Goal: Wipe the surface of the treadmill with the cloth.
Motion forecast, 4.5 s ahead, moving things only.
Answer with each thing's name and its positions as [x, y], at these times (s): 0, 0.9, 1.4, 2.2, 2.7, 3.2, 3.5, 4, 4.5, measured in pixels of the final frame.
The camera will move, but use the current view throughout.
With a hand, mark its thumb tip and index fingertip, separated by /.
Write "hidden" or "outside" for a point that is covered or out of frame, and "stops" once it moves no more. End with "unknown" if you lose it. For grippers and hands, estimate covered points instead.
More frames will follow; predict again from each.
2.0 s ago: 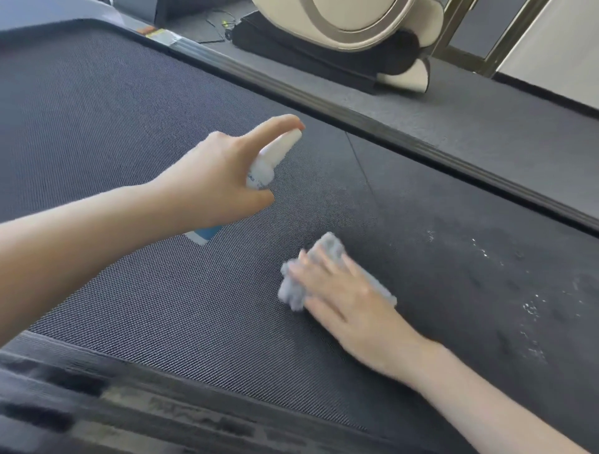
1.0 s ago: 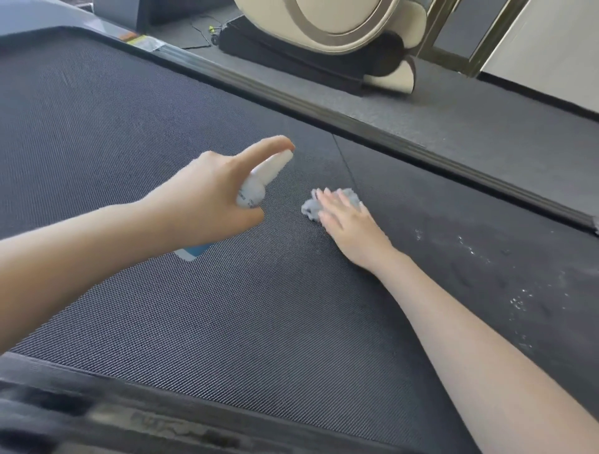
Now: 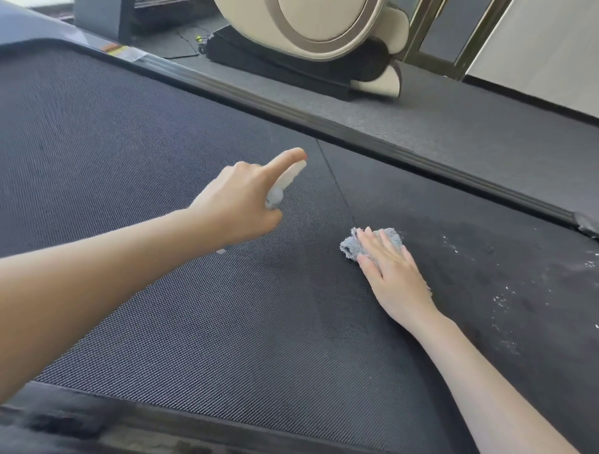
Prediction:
white spray bottle with blue label: [265, 206] [213, 206] [227, 202] [221, 205] [219, 206] [234, 214] [230, 219] [210, 207] [133, 198]
gray cleaning cloth: [375, 251] [312, 223] [341, 282] [352, 278] [317, 217] [321, 229] [312, 210] [315, 201] [360, 230]
left hand: [271, 203]/[303, 147] [227, 202]/[256, 139] [241, 200]/[270, 134] [239, 205]/[266, 138] [255, 211]/[267, 135] [273, 226]/[282, 138] [266, 224]/[274, 134] [251, 208]/[256, 99] [177, 205]/[186, 103]
right hand: [361, 253]/[356, 225] [301, 228]/[294, 202] [327, 301]/[312, 264] [336, 294]/[323, 258] [300, 222]/[293, 196] [301, 233]/[295, 207] [293, 214]/[286, 191] [298, 202]/[290, 183] [348, 232]/[338, 210]

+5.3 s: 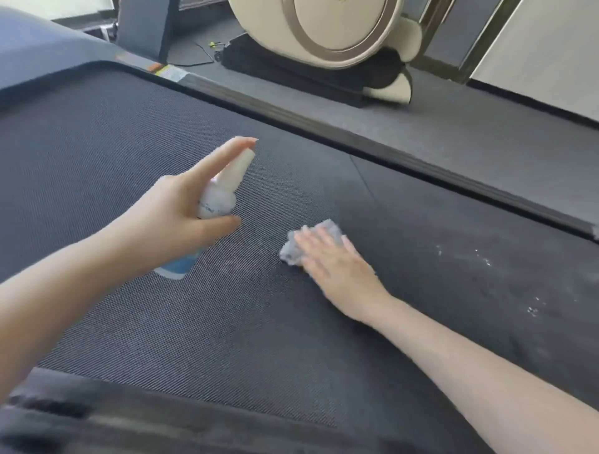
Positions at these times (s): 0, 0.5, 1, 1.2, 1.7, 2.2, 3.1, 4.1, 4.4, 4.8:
white spray bottle with blue label: [208, 214] [352, 288] [471, 328] [477, 340] [434, 347] [436, 280] [429, 198] [430, 235] [428, 238] [444, 242]
gray cleaning cloth: [317, 247] [440, 247] [452, 342] [477, 281] [517, 284] [531, 297] [541, 297] [450, 196] [449, 194] [465, 297]
left hand: [241, 218]/[259, 137] [368, 281]/[406, 208] [485, 313]/[506, 226] [498, 332]/[491, 247] [442, 333]/[467, 272] [447, 269]/[462, 221] [438, 191]/[445, 159] [437, 230]/[455, 190] [434, 233]/[454, 190] [453, 237]/[475, 191]
right hand: [309, 251]/[298, 233] [427, 242]/[414, 229] [464, 367]/[424, 338] [475, 288]/[453, 264] [511, 289]/[494, 266] [521, 301]/[505, 275] [542, 304]/[506, 271] [443, 198]/[435, 185] [443, 197]/[435, 184] [465, 317]/[435, 297]

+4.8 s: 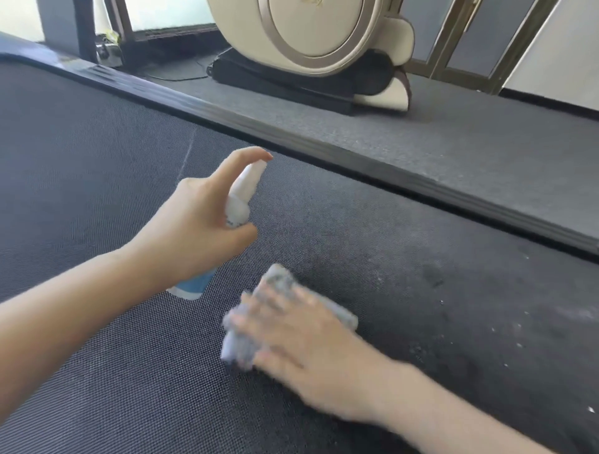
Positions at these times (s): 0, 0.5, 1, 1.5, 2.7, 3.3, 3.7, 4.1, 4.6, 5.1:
white spray bottle with blue label: [223, 229] [162, 248] [92, 253] [78, 285] [248, 251] [234, 241] [213, 257] [212, 270] [201, 277] [204, 278]
gray cleaning cloth: [280, 317] [337, 203] [175, 397] [344, 238] [395, 339] [393, 339] [290, 291] [313, 253] [339, 261] [312, 347]
left hand: [248, 226]/[273, 159] [194, 240]/[216, 171] [143, 240]/[152, 151] [128, 273]/[150, 185] [268, 242]/[287, 193] [249, 228]/[265, 177] [232, 250]/[257, 186] [232, 264]/[260, 198] [225, 273]/[251, 206] [231, 275]/[260, 198]
right hand: [258, 346]/[235, 313] [322, 202]/[326, 186] [140, 451]/[100, 414] [329, 242]/[327, 218] [383, 359]/[355, 309] [383, 361]/[356, 311] [272, 308]/[257, 266] [292, 262]/[283, 232] [321, 267]/[320, 236] [299, 373]/[276, 324]

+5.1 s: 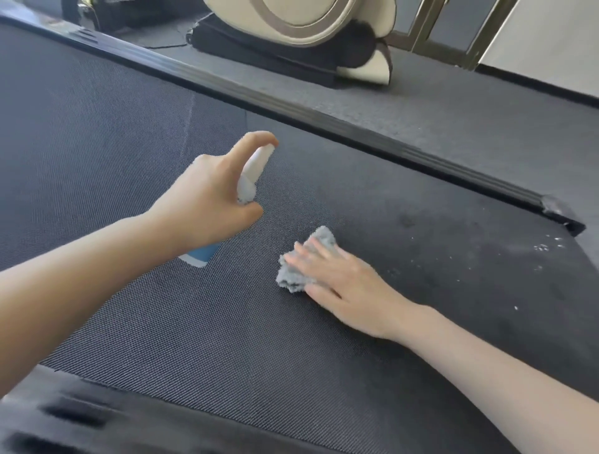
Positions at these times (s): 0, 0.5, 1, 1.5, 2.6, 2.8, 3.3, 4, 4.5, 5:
white spray bottle with blue label: [232, 205] [228, 213] [309, 266] [342, 286] [320, 314] [327, 296] [315, 291] [337, 292] [309, 296] [328, 296]
gray cleaning cloth: [314, 262] [388, 400] [412, 307] [496, 289] [498, 302] [507, 374] [420, 249] [346, 374] [441, 239] [377, 397]
left hand: [252, 202]/[274, 142] [254, 208]/[285, 138] [330, 262]/[364, 205] [366, 272]/[388, 228] [340, 290]/[363, 230] [348, 275]/[370, 218] [338, 272]/[354, 212] [365, 274]/[373, 205] [335, 279]/[351, 213] [354, 278]/[375, 212]
right hand: [305, 280]/[285, 248] [387, 432]/[354, 376] [395, 310]/[390, 266] [486, 282]/[475, 255] [486, 296]/[468, 267] [500, 388]/[465, 349] [408, 246]/[396, 221] [330, 407]/[294, 372] [426, 235]/[420, 215] [378, 437]/[335, 412]

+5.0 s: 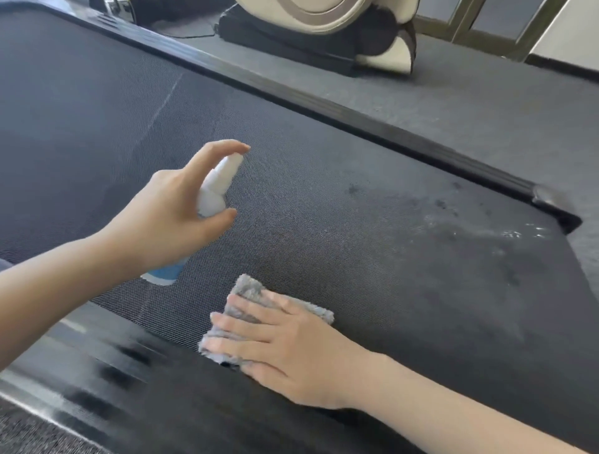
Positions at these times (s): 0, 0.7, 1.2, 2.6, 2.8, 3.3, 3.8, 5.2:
white spray bottle with blue label: [200, 219] [211, 232] [225, 236] [220, 237] [222, 233] [270, 208] [249, 199] [243, 218]
gray cleaning cloth: [257, 325] [318, 226] [363, 317] [270, 289] [364, 219] [429, 227] [428, 225] [354, 264]
left hand: [235, 211]/[248, 150] [250, 224]/[261, 166] [261, 232]/[277, 172] [254, 234]/[278, 174] [258, 229]/[277, 176] [285, 193]/[301, 156] [265, 188]/[277, 145] [265, 213]/[282, 164]
right hand: [246, 355]/[213, 329] [305, 226]/[296, 201] [353, 347]/[332, 303] [248, 299]/[229, 262] [348, 214]/[343, 194] [412, 220]/[418, 201] [410, 217]/[415, 199] [331, 263]/[320, 229]

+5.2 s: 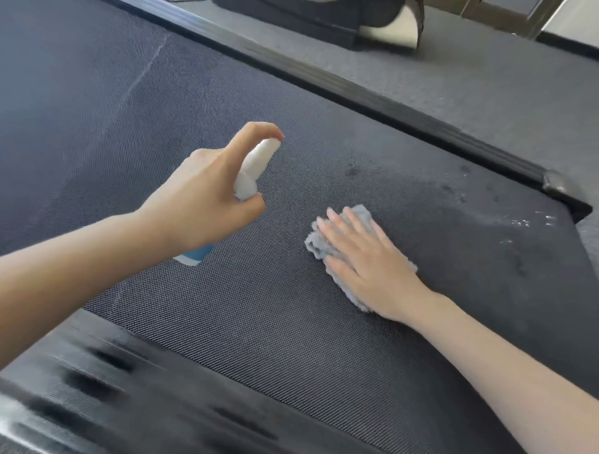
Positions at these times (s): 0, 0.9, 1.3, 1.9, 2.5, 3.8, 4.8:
white spray bottle with blue label: [231, 201] [231, 198] [232, 193] [208, 197] [258, 180] [325, 107] [280, 115]
gray cleaning cloth: [355, 254] [421, 214] [282, 294] [393, 229] [392, 183] [455, 200] [460, 175]
left hand: [256, 196]/[276, 139] [259, 192]/[280, 132] [260, 187]/[281, 126] [238, 189]/[255, 130] [284, 175]/[309, 126] [337, 97]/[351, 59] [297, 106]/[317, 61]
right hand: [329, 252]/[318, 214] [400, 206]/[405, 186] [256, 311]/[237, 264] [379, 215]/[374, 202] [379, 176]/[375, 162] [437, 191]/[446, 171] [446, 163]/[451, 161]

